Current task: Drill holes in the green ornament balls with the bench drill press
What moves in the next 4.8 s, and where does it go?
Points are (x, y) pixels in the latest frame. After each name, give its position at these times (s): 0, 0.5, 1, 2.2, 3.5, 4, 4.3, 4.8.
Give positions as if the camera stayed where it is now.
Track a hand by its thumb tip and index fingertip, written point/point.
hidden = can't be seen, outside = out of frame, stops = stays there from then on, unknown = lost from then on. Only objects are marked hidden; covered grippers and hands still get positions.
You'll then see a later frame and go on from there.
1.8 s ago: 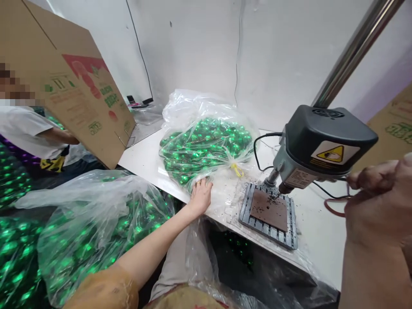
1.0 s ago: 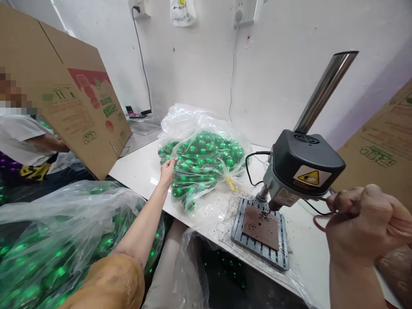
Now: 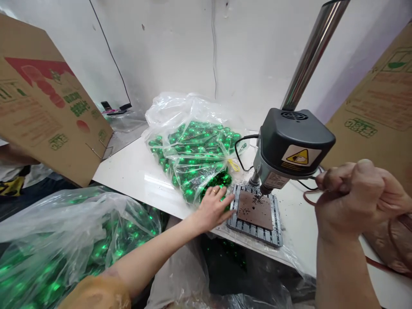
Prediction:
drill press feed lever: (318, 178) (317, 178) (319, 178) (321, 179) (317, 181) (313, 185) (321, 178) (322, 178)
green ornament ball: hidden hidden (217, 172) (267, 196) (274, 199) (274, 200) (276, 201) (254, 266)
left hand: (229, 207)/(231, 196) (218, 190)/(221, 181) (218, 169)/(219, 164) (255, 202)/(249, 190) (264, 211)/(256, 195) (263, 211)/(256, 196) (264, 211)/(255, 198) (231, 203)/(234, 199)
right hand: (354, 166)/(346, 194) (352, 167)/(344, 196) (355, 165)/(347, 195) (366, 164)/(342, 190) (342, 188)/(343, 215) (322, 202)/(333, 226) (353, 163)/(344, 194) (366, 159)/(344, 188)

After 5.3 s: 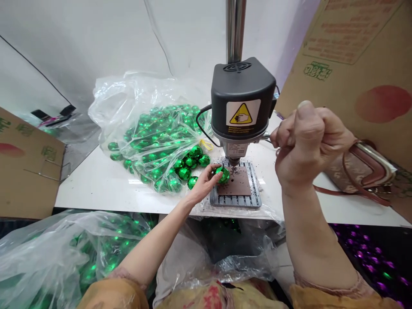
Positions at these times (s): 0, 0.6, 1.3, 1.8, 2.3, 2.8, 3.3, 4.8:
green ornament ball: (222, 175) (231, 174) (234, 176) (234, 176) (234, 176) (228, 186) (218, 235) hidden
green ornament ball: (192, 183) (192, 183) (192, 183) (192, 183) (192, 183) (192, 183) (190, 182) (221, 174)
left hand: (221, 171)/(221, 166) (234, 176)/(230, 166) (237, 182)/(232, 169) (238, 183)/(232, 170) (237, 183)/(231, 170) (236, 193)/(229, 182) (190, 191)/(200, 184) (225, 180)/(221, 167)
right hand: (305, 106)/(292, 143) (304, 106)/(294, 143) (297, 127)/(297, 161) (288, 149)/(296, 172) (280, 160)/(292, 180) (300, 100)/(290, 139) (306, 99)/(290, 138) (308, 103)/(294, 143)

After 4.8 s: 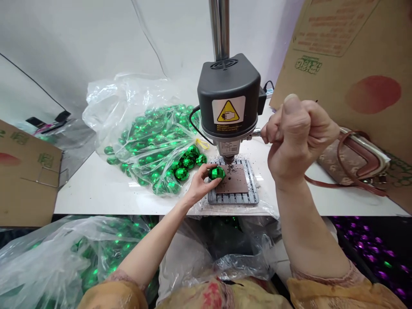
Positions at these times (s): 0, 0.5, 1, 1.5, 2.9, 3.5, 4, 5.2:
drill press feed lever: (261, 133) (263, 132) (262, 132) (261, 131) (261, 142) (260, 133) (260, 134) (263, 133)
green ornament ball: (216, 173) (226, 174) (229, 173) (230, 174) (229, 174) (225, 181) (221, 239) hidden
green ornament ball: hidden hidden hidden hidden hidden hidden (200, 161) (226, 171)
left hand: (222, 179)/(217, 166) (230, 180)/(227, 166) (235, 181)/(228, 167) (237, 182)/(230, 166) (236, 182)/(229, 168) (234, 189)/(225, 176) (204, 174)/(212, 169) (228, 175)/(223, 164)
right hand: (291, 98)/(282, 139) (289, 101)/(286, 138) (286, 89)/(285, 131) (282, 83)/(282, 125) (269, 156)/(288, 175) (282, 88)/(285, 129) (287, 90)/(284, 133) (289, 95)/(288, 136)

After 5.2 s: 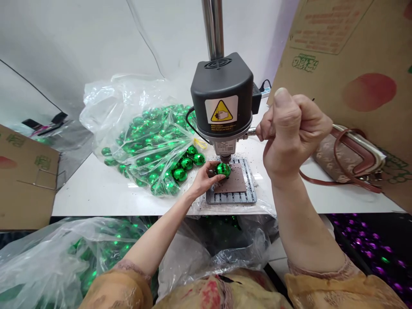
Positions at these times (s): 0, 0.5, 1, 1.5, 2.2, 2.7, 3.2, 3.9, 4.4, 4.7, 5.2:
green ornament ball: (223, 170) (228, 174) (228, 174) (228, 174) (228, 212) hidden hidden hidden hidden hidden hidden
green ornament ball: (199, 160) (199, 160) (199, 160) (199, 160) (199, 160) (199, 158) (204, 158) (224, 171) (227, 174) stops
left hand: (226, 175)/(221, 163) (233, 181)/(226, 167) (234, 182)/(226, 167) (233, 182)/(226, 167) (234, 219)/(228, 201) (201, 155)/(199, 152) (208, 156)/(203, 150) (227, 177)/(222, 166) (232, 179)/(225, 168) stops
right hand: (281, 94)/(282, 135) (279, 95)/(283, 134) (272, 134)/(282, 160) (266, 152)/(280, 172) (275, 102)/(279, 141) (279, 104)/(274, 143) (278, 109)/(279, 146) (279, 110)/(278, 145) (279, 111)/(280, 147) (277, 124)/(282, 156) (270, 149)/(283, 170)

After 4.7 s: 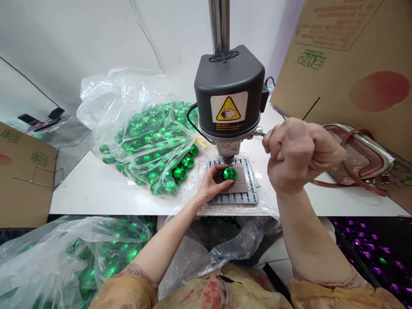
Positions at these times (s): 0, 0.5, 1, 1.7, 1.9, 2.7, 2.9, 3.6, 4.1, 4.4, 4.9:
green ornament ball: (230, 174) (229, 175) (230, 174) (217, 227) (235, 245) hidden hidden hidden hidden hidden hidden
green ornament ball: (188, 161) (188, 161) (188, 161) (188, 161) (188, 161) (210, 167) (220, 171) (228, 173) stops
left hand: (234, 180)/(227, 167) (234, 181)/(227, 168) (234, 181)/(226, 168) (221, 243)/(223, 228) (240, 279)/(250, 256) (211, 162)/(206, 155) (220, 170)/(217, 163) (228, 174)/(224, 165) (233, 179)/(228, 167) stops
right hand: (291, 124)/(292, 159) (280, 151)/(292, 174) (273, 151)/(289, 176) (297, 85)/(291, 131) (297, 88)/(287, 133) (295, 94)/(285, 137) (296, 94)/(284, 138) (298, 95)/(292, 137) (292, 110)/(293, 149) (285, 137)/(291, 165) (277, 152)/(293, 174)

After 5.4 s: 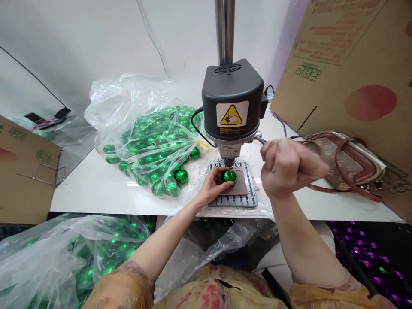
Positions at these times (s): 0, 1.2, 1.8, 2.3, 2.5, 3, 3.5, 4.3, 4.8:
green ornament ball: (182, 177) (205, 177) (227, 174) (230, 176) (231, 176) (231, 176) (230, 176) (210, 229) hidden
left hand: (234, 181)/(228, 170) (201, 168)/(207, 166) (230, 180)/(222, 167) (236, 183)/(230, 169) (237, 182)/(229, 169) (236, 182)/(229, 170) (236, 182)/(228, 170) (217, 242)/(219, 231) outside
right hand: (277, 142)/(283, 170) (293, 104)/(281, 140) (291, 105)/(287, 142) (291, 106)/(285, 143) (288, 113)/(285, 149) (282, 142)/(287, 168) (270, 161)/(284, 180) (288, 94)/(287, 133) (291, 95)/(282, 135)

